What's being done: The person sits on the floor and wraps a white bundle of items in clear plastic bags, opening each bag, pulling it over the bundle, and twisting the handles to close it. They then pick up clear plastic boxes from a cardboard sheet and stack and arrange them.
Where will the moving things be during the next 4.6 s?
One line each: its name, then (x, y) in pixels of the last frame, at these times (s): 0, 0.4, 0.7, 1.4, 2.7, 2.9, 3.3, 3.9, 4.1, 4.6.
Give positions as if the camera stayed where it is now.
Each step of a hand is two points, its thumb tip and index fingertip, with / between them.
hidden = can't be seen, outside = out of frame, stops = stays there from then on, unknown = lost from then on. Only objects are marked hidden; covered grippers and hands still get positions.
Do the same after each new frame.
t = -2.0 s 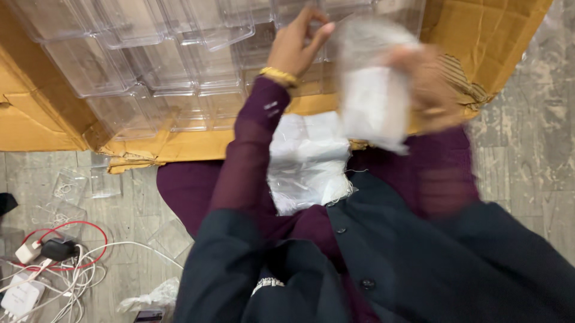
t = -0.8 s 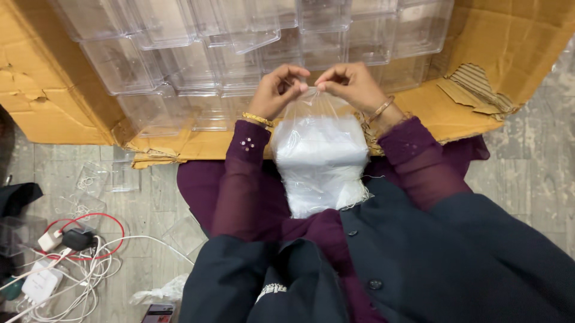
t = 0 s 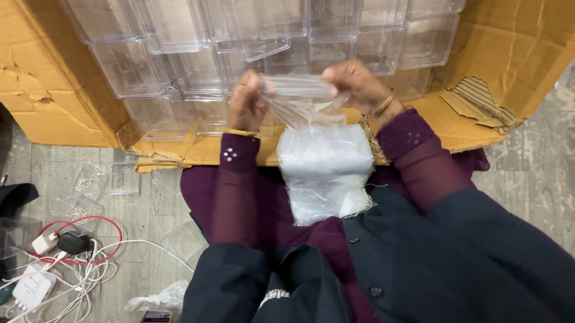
clear plastic bag: (304, 103) (272, 54) (316, 42) (384, 107) hidden hidden hidden hidden hidden hidden
clear plastic box: hidden (262, 18) (316, 38) (385, 118) hidden hidden hidden hidden hidden hidden
clear plastic bag: hidden hidden hidden hidden (325, 157) (326, 152) (327, 148) (317, 143) (312, 136) (313, 134)
left hand: (263, 81)/(266, 88) (217, 1)/outside (276, 20)/(280, 14) (374, 29)/(365, 33) (296, 101)/(295, 93) (311, 112)/(316, 103) (319, 120)/(315, 111) (291, 103)/(288, 114) (285, 101)/(287, 107) (284, 107)/(288, 116)
right hand: (334, 62)/(331, 75) outside/(296, 2) (352, 6)/(349, 3) (415, 71)/(395, 68) (333, 127)/(330, 124) (334, 121)/(333, 118) (337, 111)/(338, 106) (336, 116)/(337, 123) (334, 105)/(327, 99) (343, 104)/(344, 116)

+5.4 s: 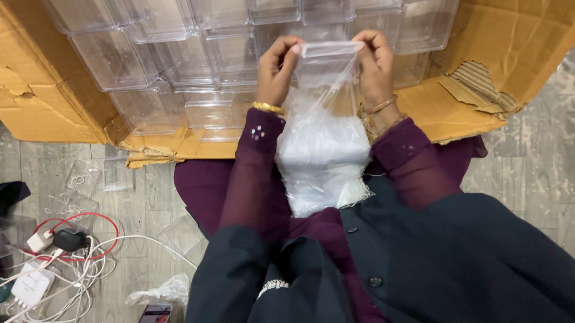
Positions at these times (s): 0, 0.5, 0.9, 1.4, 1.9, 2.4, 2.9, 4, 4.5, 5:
clear plastic bag: (325, 90) (337, 84) (498, 113) (563, 90) (563, 90) (563, 90) hidden hidden hidden hidden
clear plastic box: (327, 66) (338, 87) (495, 136) hidden hidden hidden hidden hidden hidden hidden
clear plastic bag: hidden hidden (303, 119) (311, 113) (314, 113) (312, 106) (266, 78) (330, 93) (526, 151) hidden
clear plastic box: hidden hidden hidden hidden hidden hidden (242, 56) (335, 93) (519, 159) hidden
left hand: (295, 49)/(300, 45) (319, 13)/(316, 15) (315, 57)/(304, 56) (297, 87)/(294, 83) (300, 77)/(300, 72) (277, 79)/(283, 87) (212, 47)/(204, 38) (310, 28)/(303, 35) (298, 94)/(291, 89) (302, 92)/(302, 86)
right hand: (357, 44)/(355, 42) (363, 39)/(347, 51) (518, 97)/(510, 92) (567, 80)/(570, 78) (319, 76)/(315, 70) (314, 64)/(321, 75) (270, 31)/(254, 24) (359, 44)/(329, 61) (560, 125)/(552, 139) unknown

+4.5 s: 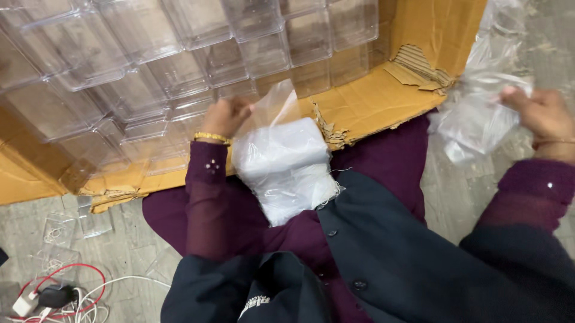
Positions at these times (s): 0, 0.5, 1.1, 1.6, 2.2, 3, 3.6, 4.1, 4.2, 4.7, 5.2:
clear plastic bag: (270, 117) (272, 118) (272, 120) (235, 117) (243, 120) (289, 102) (500, 97) hidden hidden hidden hidden
clear plastic box: hidden hidden hidden (228, 103) (234, 108) (292, 105) (496, 102) hidden hidden hidden hidden
clear plastic bag: hidden hidden hidden hidden hidden hidden hidden hidden hidden (284, 143) (281, 128)
left hand: (254, 105)/(248, 102) (259, 103)/(258, 97) (258, 104)/(261, 104) (204, 126)/(199, 131) (205, 113)/(204, 106) (253, 47)/(253, 52) (264, 113)/(262, 115) (262, 117)/(264, 121) (262, 114)/(267, 117) (268, 123)/(271, 117) (263, 104)/(265, 99)

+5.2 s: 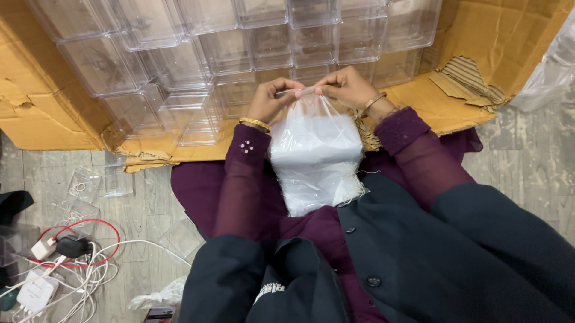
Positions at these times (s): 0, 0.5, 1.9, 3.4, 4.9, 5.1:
clear plastic bag: (313, 121) (317, 114) (319, 59) (507, 127) hidden hidden
clear plastic box: hidden hidden (319, 39) (503, 129) hidden hidden
clear plastic box: hidden hidden hidden (187, 114) (190, 119) (201, 122)
left hand: (300, 95)/(302, 89) (301, 94)/(308, 86) (286, 9)/(283, 6) (302, 109)/(303, 108) (164, 111)/(144, 102) (192, 105)/(188, 91)
right hand: (318, 90)/(313, 88) (324, 76)/(321, 83) outside/(346, 3) (500, 138)/(525, 131) (570, 64)/(571, 60) (386, 44)/(388, 41)

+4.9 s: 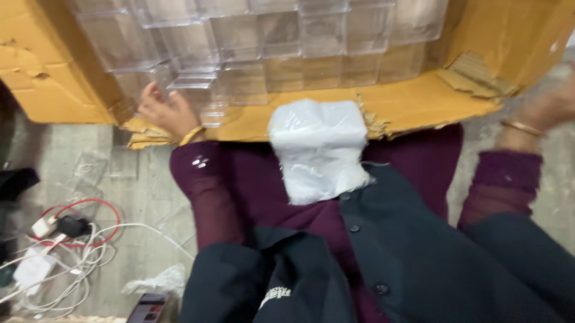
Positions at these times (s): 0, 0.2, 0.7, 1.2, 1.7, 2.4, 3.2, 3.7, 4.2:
clear plastic box: (196, 99) (206, 100) (197, 92) (194, 91) stops
clear plastic box: hidden hidden (194, 47) (194, 47) (194, 47) (203, 34) (194, 46) (193, 44) (232, 51)
clear plastic box: hidden hidden hidden hidden hidden (360, 76) (379, 68) (372, 76) (372, 76)
left hand: (172, 92)/(153, 81) (199, 88)/(196, 74) (217, 87)/(200, 73) (227, 92)/(191, 67) (305, 78)/(285, 53) (295, 71)/(228, 49) (235, 73)/(215, 52) (215, 47)/(166, 40) (247, 50)/(203, 38)
right hand: outside (393, 31)/(395, 29) (309, 88)/(314, 64) (317, 80)/(316, 72) (311, 90)/(321, 56) (340, 70)/(356, 58) (388, 83)/(411, 62) (389, 6)/outside outside

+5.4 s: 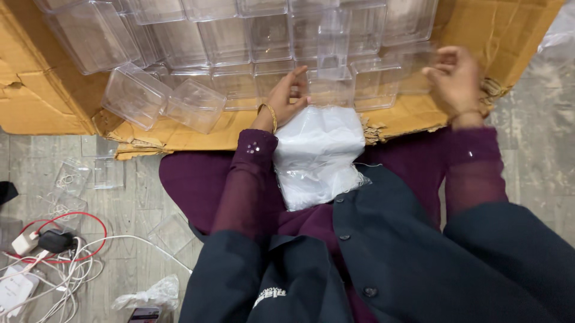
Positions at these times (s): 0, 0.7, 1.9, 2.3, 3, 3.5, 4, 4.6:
clear plastic box: (137, 96) (137, 96) (137, 96) (137, 96) (137, 96) (115, 61) (116, 42) (116, 42)
clear plastic box: (195, 105) (195, 105) (200, 99) (276, 89) stops
left hand: (309, 101)/(305, 67) (306, 99)/(304, 76) (213, 110)/(184, 94) (254, 110)/(250, 77) (220, 103)/(187, 77) (149, 81)/(116, 71) (222, 41)/(181, 13) (199, 49)/(134, 17)
right hand: (422, 72)/(439, 52) (403, 42)/(426, 13) (427, 70)/(438, 41) (426, 69)/(437, 40) (421, 70)/(432, 42) (419, 70)/(434, 40) (417, 71)/(429, 41) (413, 72)/(428, 42)

